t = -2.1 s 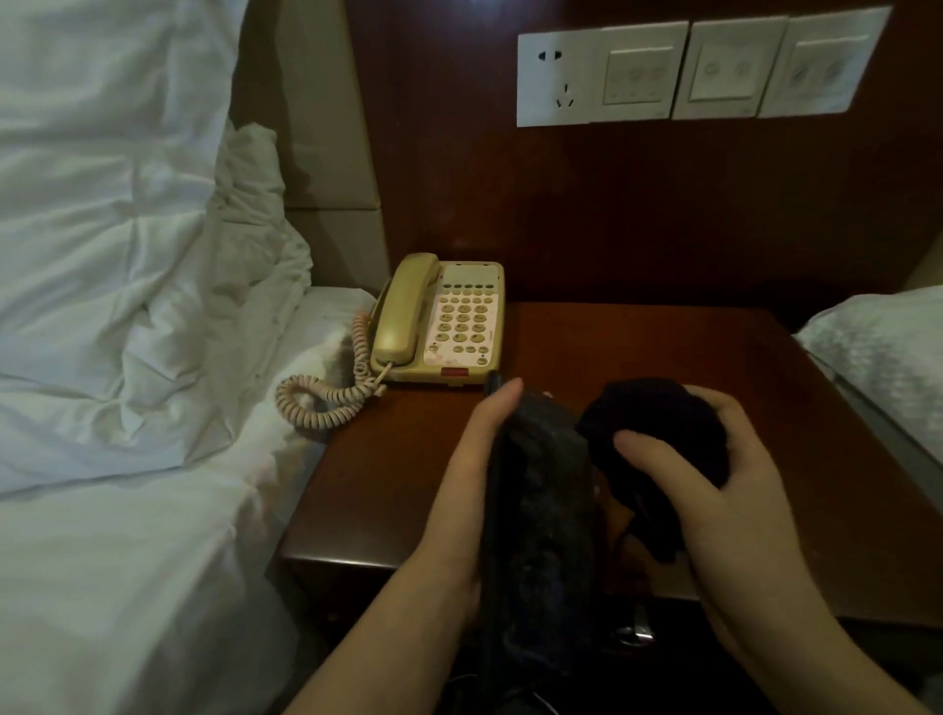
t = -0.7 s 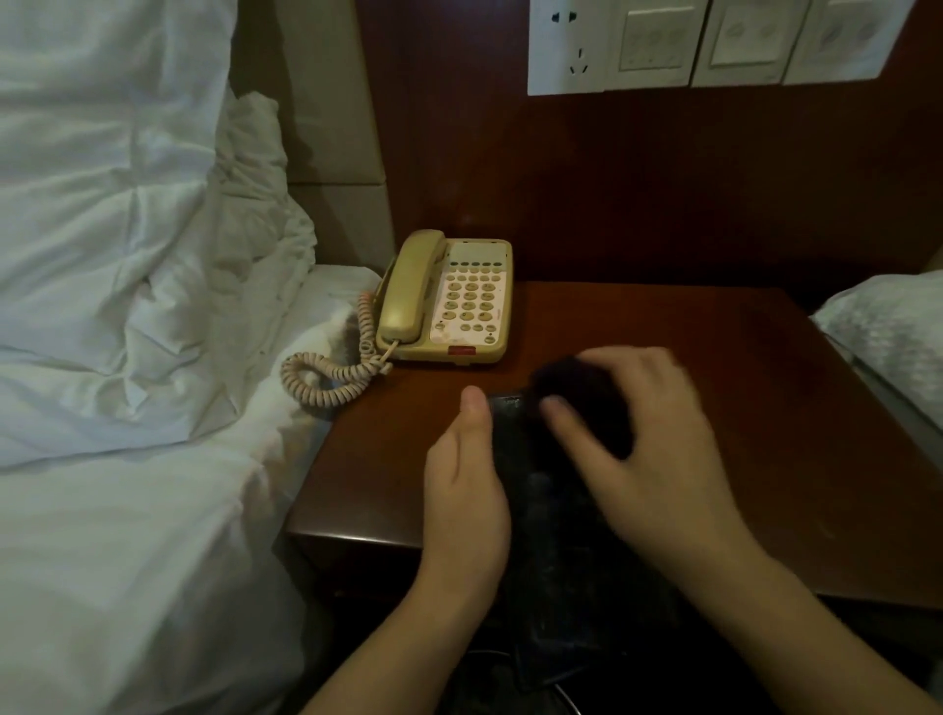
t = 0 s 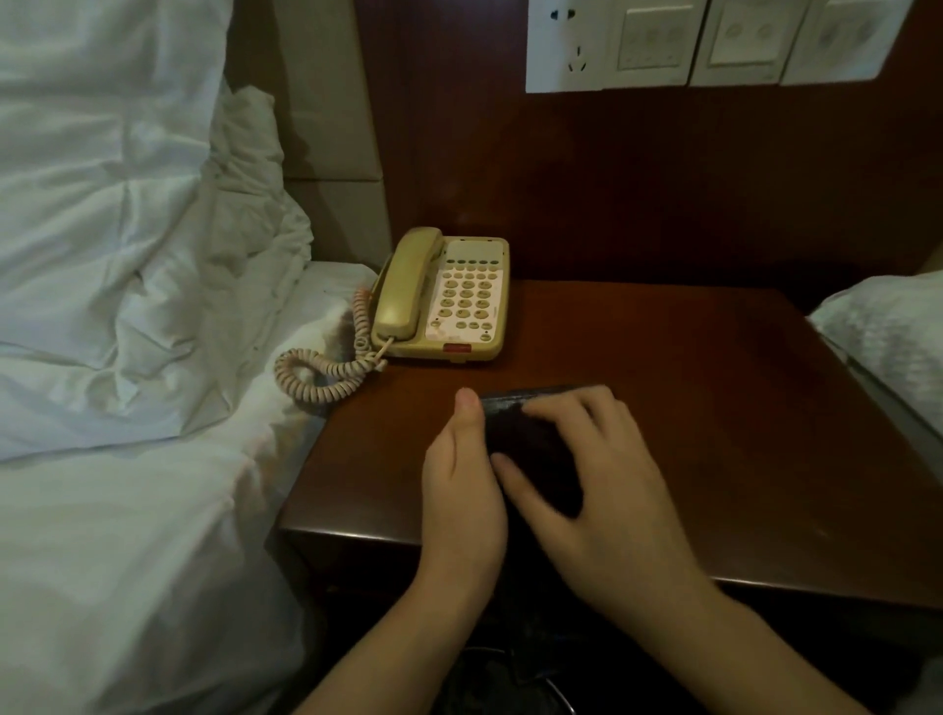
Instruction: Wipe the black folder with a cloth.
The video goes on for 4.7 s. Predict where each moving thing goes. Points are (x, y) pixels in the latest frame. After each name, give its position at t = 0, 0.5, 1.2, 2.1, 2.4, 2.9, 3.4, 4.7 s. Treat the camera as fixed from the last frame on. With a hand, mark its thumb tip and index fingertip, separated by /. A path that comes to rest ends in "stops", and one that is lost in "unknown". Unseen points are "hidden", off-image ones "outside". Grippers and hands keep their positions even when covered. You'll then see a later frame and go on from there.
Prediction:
black leather folder: (538, 560) (559, 482) (553, 473) (533, 438) (526, 423) (507, 419) (513, 401) (471, 369)
dark cloth: (538, 457) (633, 410) (569, 421) (545, 506) (535, 489) (557, 519) (523, 513) (550, 472)
left hand: (470, 388)/(529, 430) (488, 352)/(546, 385) (504, 382)/(560, 425) (467, 385)/(531, 416) (485, 400)/(528, 416) (458, 385)/(503, 396) (461, 387)/(514, 392) (436, 395)/(476, 389)
right hand: (491, 469)/(503, 419) (595, 404)/(640, 375) (522, 416)/(536, 367) (496, 521)/(505, 462) (499, 496)/(519, 438) (514, 526)/(534, 479) (483, 523)/(501, 472) (517, 493)/(542, 435)

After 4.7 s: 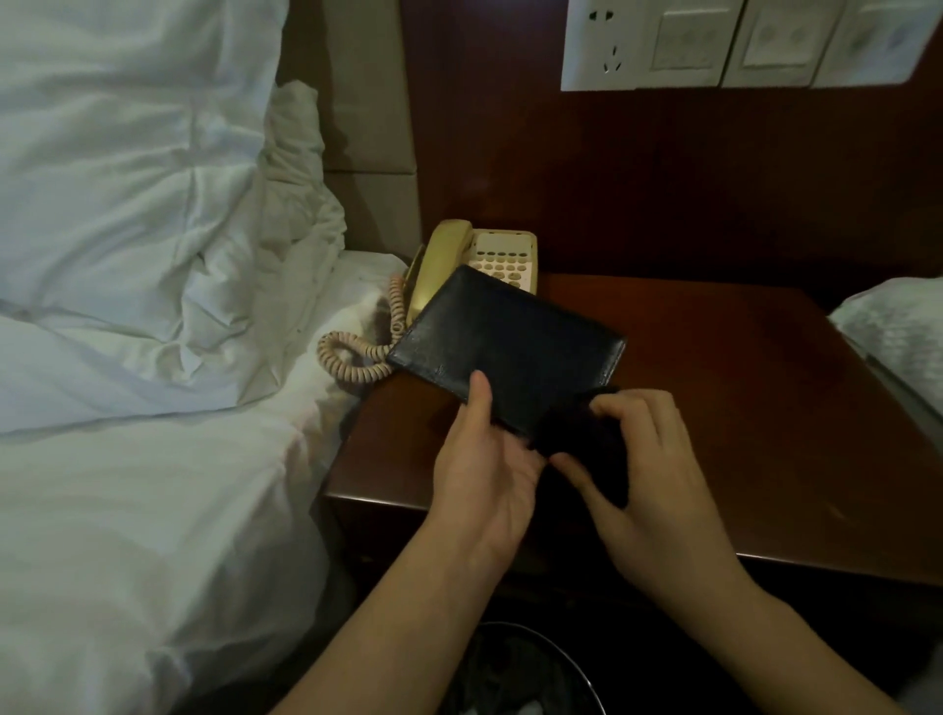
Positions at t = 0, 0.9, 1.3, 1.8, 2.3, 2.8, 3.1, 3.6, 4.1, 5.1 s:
black leather folder: (508, 351) (554, 361) (582, 387) (585, 408) (608, 429) (642, 502) (635, 523) (597, 462) (608, 441) (587, 487)
dark cloth: (586, 445) (699, 397) (700, 416) (690, 438) (771, 382) (715, 385) (695, 392) (741, 407) (695, 439) (604, 399)
left hand: (477, 373)/(510, 370) (545, 381)/(555, 358) (571, 388)/(574, 359) (573, 394)/(571, 388) (598, 403)/(564, 439) (618, 457)/(598, 504) (628, 478)/(611, 509) (586, 409)/(580, 450) (655, 401)/(542, 347) (540, 338)/(584, 352)
right hand: (555, 463)/(580, 411) (665, 376)/(696, 361) (656, 405)/(672, 383) (645, 423)/(667, 398) (725, 386)/(756, 344) (674, 401)/(670, 363) (650, 407)/(655, 375) (697, 381)/(707, 364) (668, 397)/(649, 378) (579, 386)/(580, 349)

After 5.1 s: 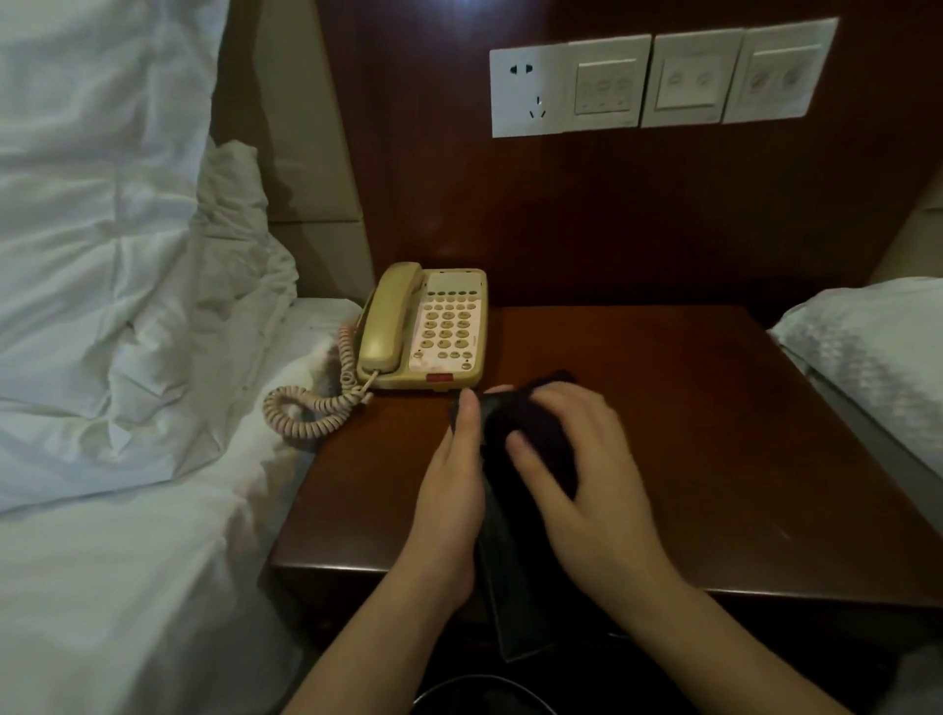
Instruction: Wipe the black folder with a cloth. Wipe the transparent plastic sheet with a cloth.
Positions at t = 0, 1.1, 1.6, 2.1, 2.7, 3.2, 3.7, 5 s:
black leather folder: (528, 538) (563, 428) (657, 430) (723, 390) (752, 384) (758, 388) stops
dark cloth: (536, 447) (634, 491) (886, 517) (918, 494) (925, 489) outside outside outside
left hand: (473, 388)/(521, 395) (565, 417)/(558, 396) (668, 394)/(647, 366) (730, 353)/(676, 317) (797, 397)/(754, 351) (790, 423)/(749, 384) outside outside
right hand: (508, 437)/(512, 396) (610, 511)/(616, 471) (844, 511)/(859, 489) (873, 505)/(879, 453) (901, 499)/(882, 468) (905, 486)/(934, 479) outside outside

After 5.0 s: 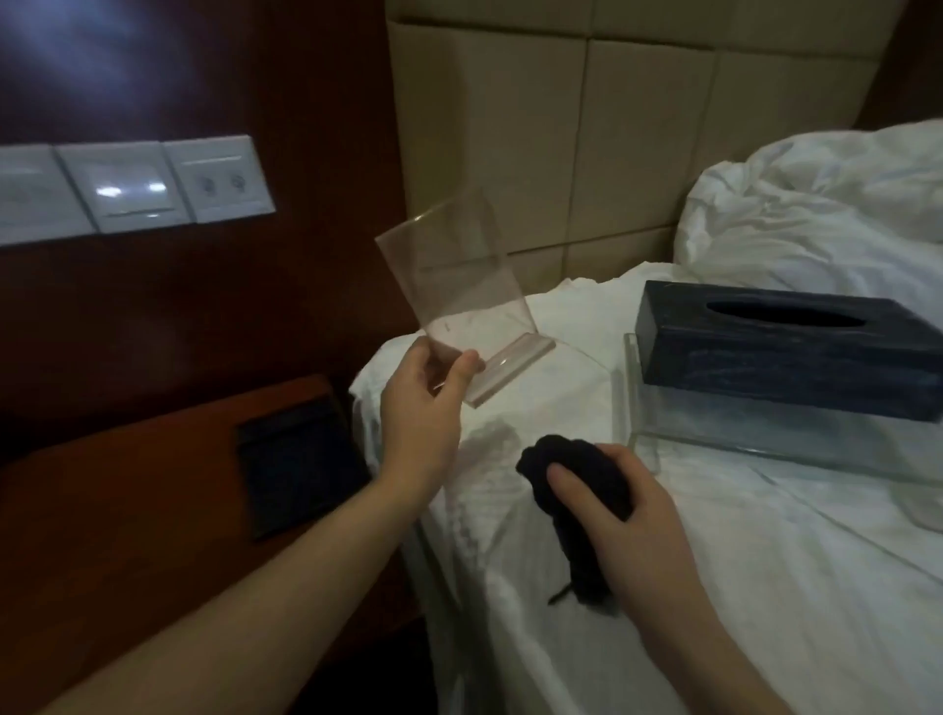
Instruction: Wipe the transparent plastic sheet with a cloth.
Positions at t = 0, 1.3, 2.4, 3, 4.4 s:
dark cloth: (578, 494) outside outside outside outside
transparent plastic sheet stand: (464, 295) (10, 640) outside outside outside
left hand: (474, 352)/(473, 367) outside outside outside outside
right hand: (546, 472)/(559, 464) outside outside outside outside

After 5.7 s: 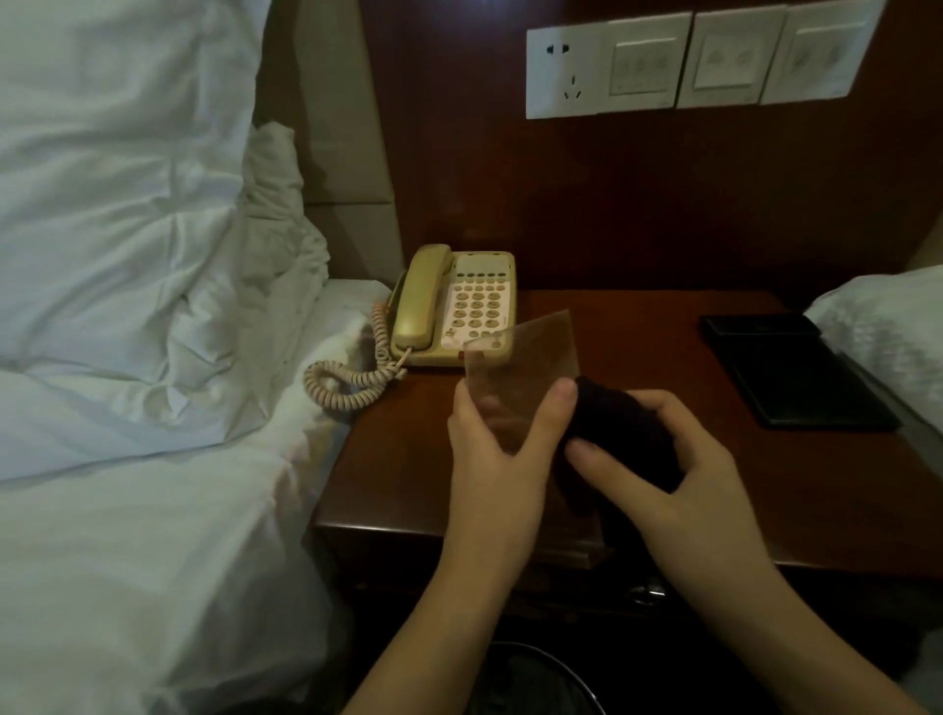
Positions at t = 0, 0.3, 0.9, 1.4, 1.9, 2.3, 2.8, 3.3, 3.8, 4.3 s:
dark cloth: (619, 442) (625, 439) (642, 430) (566, 399) (592, 377) (616, 385) (662, 400) (563, 443) (571, 448) (556, 441)
transparent plastic sheet stand: (533, 435) (551, 433) (573, 453) (564, 470) (584, 502) (575, 512) (555, 461) (549, 469) (562, 453) (546, 436)
left hand: (572, 392)/(509, 357) (593, 371)/(571, 374) (515, 375)/(576, 374) (509, 390)/(572, 444) (533, 401)/(595, 472) (548, 408)/(590, 483) (498, 371)/(558, 433) (500, 382)/(542, 453) (511, 397)/(577, 428) (491, 385)/(550, 416)
right hand: (571, 453)/(588, 414) (597, 422)/(583, 384) (611, 427)/(626, 387) (542, 419)/(544, 361) (556, 382)/(553, 334) (573, 392)/(576, 351) (632, 377)/(635, 354) (528, 451)/(532, 409) (540, 470)/(535, 398) (527, 455)/(528, 409)

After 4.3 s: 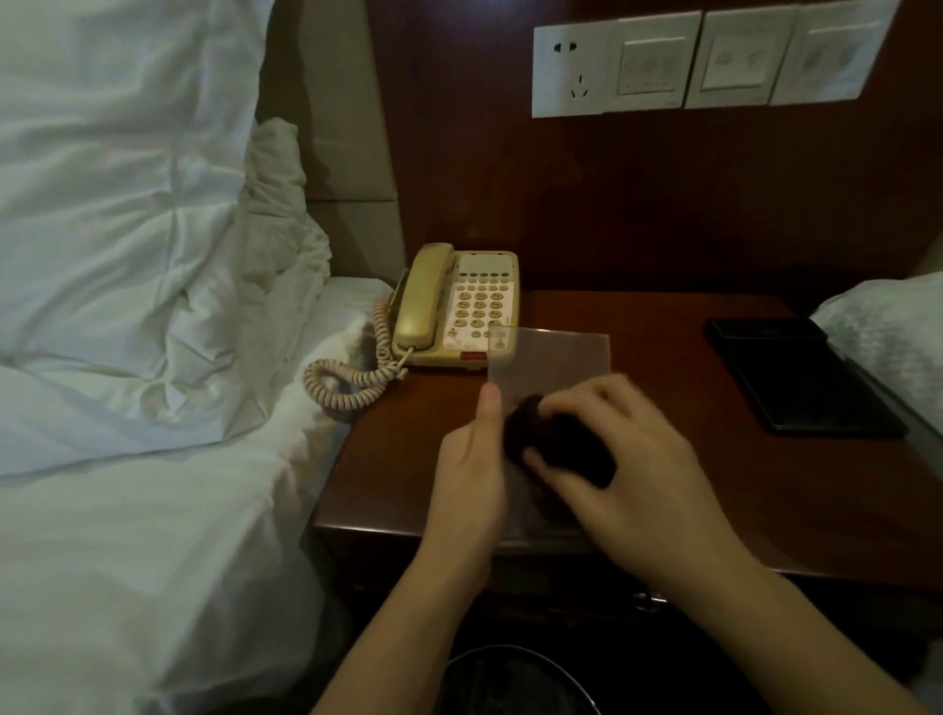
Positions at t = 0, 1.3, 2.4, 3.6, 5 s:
dark cloth: (560, 445) (628, 437) (632, 409) (611, 426) (591, 408)
transparent plastic sheet stand: (550, 439) (547, 433) (581, 454) (557, 430) (546, 437)
left hand: (494, 388)/(554, 420) (478, 382)/(549, 412) (511, 390)/(580, 399) (565, 387)/(556, 359) (484, 373)/(544, 401)
right hand: (530, 460)/(532, 412) (580, 433)/(606, 397) (592, 414)/(619, 362) (572, 421)/(581, 371) (555, 416)/(551, 370)

